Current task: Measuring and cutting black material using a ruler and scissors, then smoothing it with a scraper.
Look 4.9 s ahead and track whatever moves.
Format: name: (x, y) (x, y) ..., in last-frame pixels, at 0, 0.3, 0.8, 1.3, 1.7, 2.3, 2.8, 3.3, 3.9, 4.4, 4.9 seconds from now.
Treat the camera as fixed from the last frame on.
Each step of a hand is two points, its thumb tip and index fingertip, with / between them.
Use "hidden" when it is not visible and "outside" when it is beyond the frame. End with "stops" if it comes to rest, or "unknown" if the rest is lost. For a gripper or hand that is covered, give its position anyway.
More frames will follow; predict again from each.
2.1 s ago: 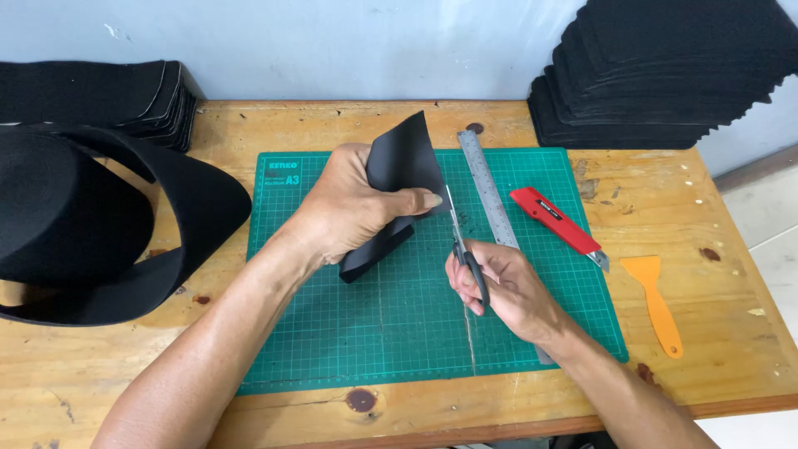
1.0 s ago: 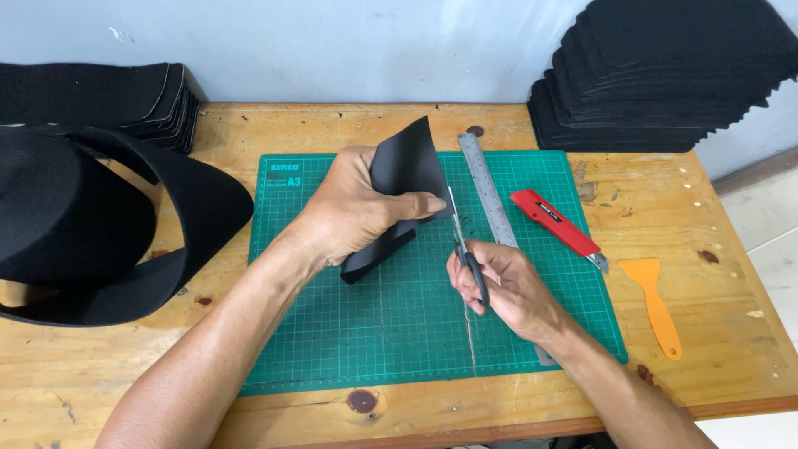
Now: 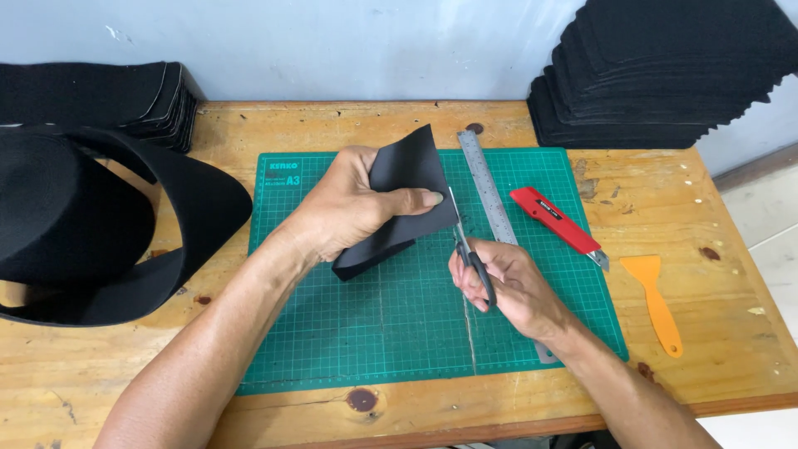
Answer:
black rectangular sheet of material: (401, 200) (401, 202) (405, 208) (409, 216) (419, 231) (402, 204) (409, 210) (413, 218) (415, 224) stops
black-handled scissors: (465, 246) (466, 247) (466, 248) (479, 234) (489, 229) (468, 242) stops
left hand: (434, 199)/(426, 195) (434, 201)/(426, 194) (440, 211)/(431, 205) (446, 220)/(440, 211) (458, 220)/(450, 206) (434, 182)/(418, 168) (447, 190)/(432, 176) (452, 193)/(438, 187) (454, 195)/(440, 198) stops
right hand: (457, 269)/(463, 289) (455, 272)/(462, 291) (457, 270)/(462, 289) (467, 256)/(464, 274) (463, 250)/(477, 250) (461, 268)/(463, 281) (463, 265)/(465, 284) (458, 266)/(469, 288) stops

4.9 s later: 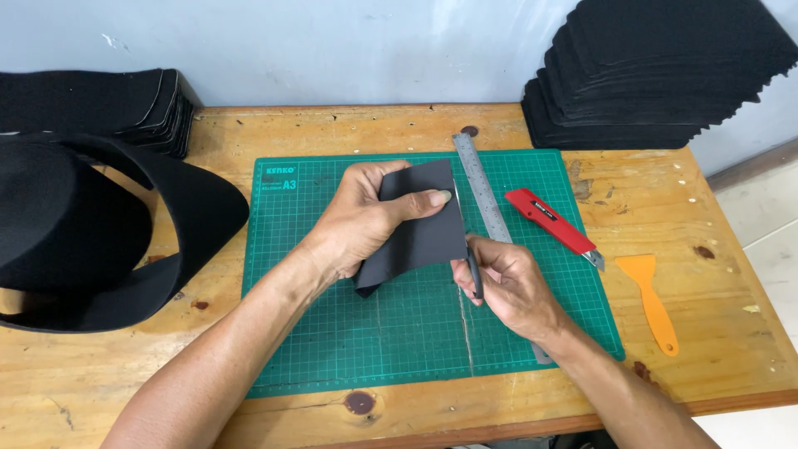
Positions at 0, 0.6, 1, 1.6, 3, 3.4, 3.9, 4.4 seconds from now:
black rectangular sheet of material: (411, 228) (414, 233) (416, 244) (410, 234) (412, 243) stops
black-handled scissors: (468, 243) (487, 230) (482, 234) (473, 243) (472, 244) (471, 246) (472, 244) (483, 233)
right hand: (450, 265)/(464, 292) (470, 248)/(471, 267) (456, 264)/(468, 271) (461, 267)/(464, 285) (457, 268)/(471, 291) (454, 270)/(468, 289) (455, 269)/(470, 290) (470, 254)/(476, 276)

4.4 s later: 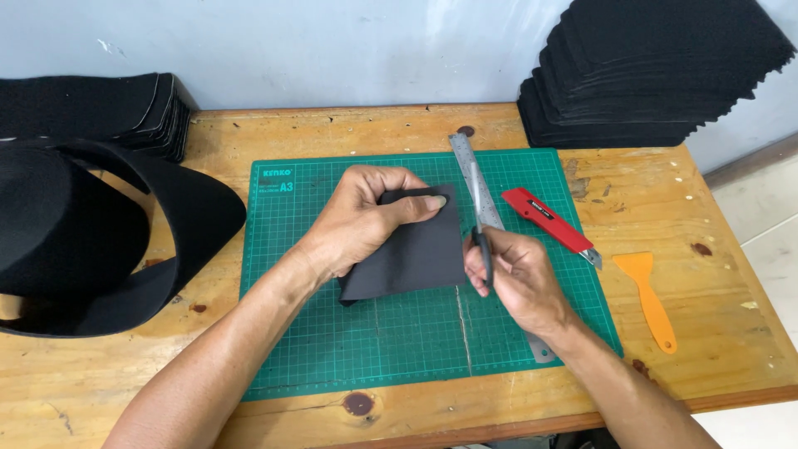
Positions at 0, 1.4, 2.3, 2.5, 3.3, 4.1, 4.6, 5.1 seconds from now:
black rectangular sheet of material: (408, 246) (326, 272) (326, 235) (327, 233) (354, 222) (379, 241) (416, 236) (418, 238)
black-handled scissors: (480, 233) (556, 185) (535, 193) stops
steel ruler: (494, 226) (494, 226) (501, 228) (496, 228) (505, 230) (530, 220) (487, 201) (451, 204)
left hand: (434, 204)/(437, 206) (405, 241)/(387, 252) (385, 252)/(376, 202) (384, 252)/(379, 206) (407, 257)/(417, 217) (440, 242)/(424, 186) (447, 271)/(433, 198) (399, 235)/(404, 170)
right hand: (468, 255)/(474, 276) (536, 237)/(568, 237) (515, 278)/(520, 244) (520, 278)/(521, 245) (526, 276)/(528, 265) (527, 244)/(530, 219) (507, 247)/(518, 223) (477, 242)/(480, 216)

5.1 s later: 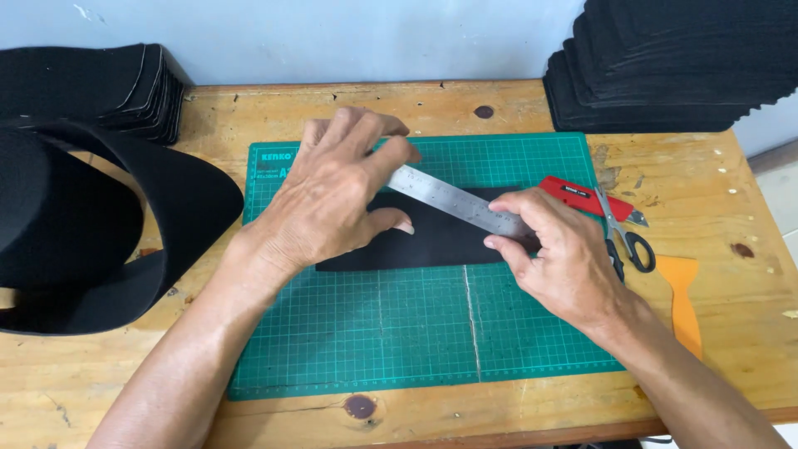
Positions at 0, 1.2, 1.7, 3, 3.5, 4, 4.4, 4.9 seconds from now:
steel ruler: (461, 205) (411, 175) (406, 176) (388, 235) (394, 245) (399, 249) (396, 248) (401, 257)
left hand: (404, 228)/(410, 156) (401, 199)/(395, 193) (388, 187)/(386, 190) (362, 226)/(374, 245) (362, 240)/(375, 242) (376, 247)/(379, 245) (346, 238)/(359, 235) (312, 257)/(326, 261)
right hand: (489, 237)/(494, 209) (546, 170)/(557, 139) (557, 165)/(576, 137) (519, 224)/(513, 223) (517, 240)/(509, 240) (519, 240)/(514, 248) (524, 237)/(519, 242) (524, 243)/(521, 243)

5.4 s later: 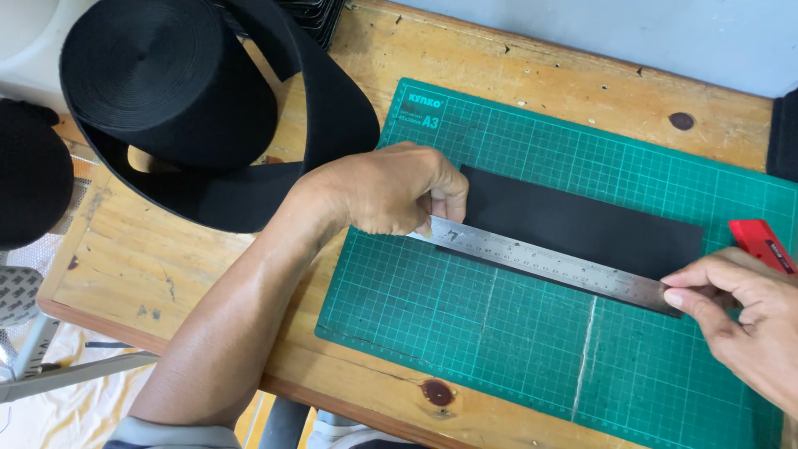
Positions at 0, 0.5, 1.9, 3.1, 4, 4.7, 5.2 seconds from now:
left hand: (417, 227)/(446, 234) (421, 232)/(449, 233) (418, 229)/(437, 219) (420, 230)/(437, 235) (429, 228)/(439, 240) (418, 230)/(437, 228) (422, 235)/(435, 228)
right hand: (670, 289)/(666, 284) (669, 290)/(666, 283) (663, 291)/(658, 285) (665, 287)/(665, 294) (740, 267)/(725, 258) (679, 292)/(676, 295) (680, 295)/(671, 296)

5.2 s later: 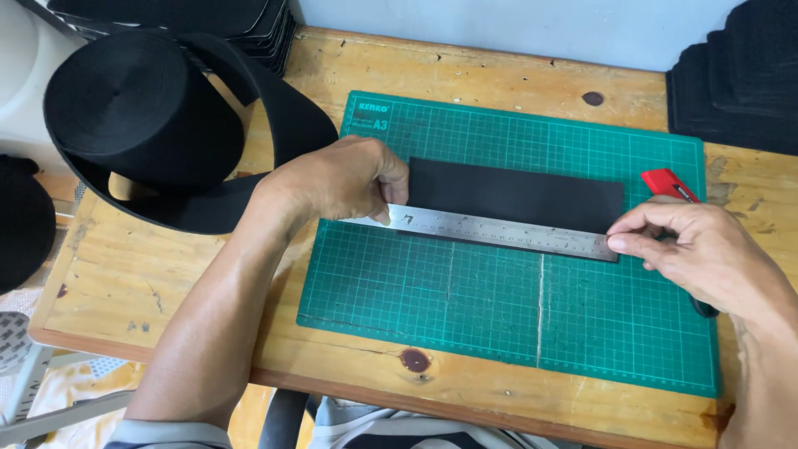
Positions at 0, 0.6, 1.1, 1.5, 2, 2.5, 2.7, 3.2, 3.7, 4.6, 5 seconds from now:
black rectangular sheet of material: (512, 207) (512, 207) (512, 207) (512, 207) (512, 207) (512, 207) (512, 207) (506, 221) (504, 240) stops
steel ruler: (473, 228) (473, 229) (473, 230) (474, 229) (471, 228) (471, 228) (470, 207) (475, 195) (474, 196) (476, 185) (474, 188)
left hand: (382, 223)/(392, 214) (382, 224)/(395, 212) (382, 225)/(393, 213) (383, 224)/(394, 212) (388, 219)/(399, 212) (385, 220)/(395, 221) (391, 195)/(396, 205) (398, 173)/(408, 184) (394, 175)/(407, 189) (404, 163)/(418, 166) (392, 169)/(416, 166)
right hand: (614, 245)/(607, 248) (611, 243)/(606, 243) (611, 243)/(606, 243) (613, 244)/(607, 242) (615, 244)/(611, 236) (615, 239)/(622, 250) (623, 217)/(627, 231) (634, 208)/(627, 215) (628, 205)/(621, 210) (624, 221)/(614, 216) (619, 215)/(615, 223)

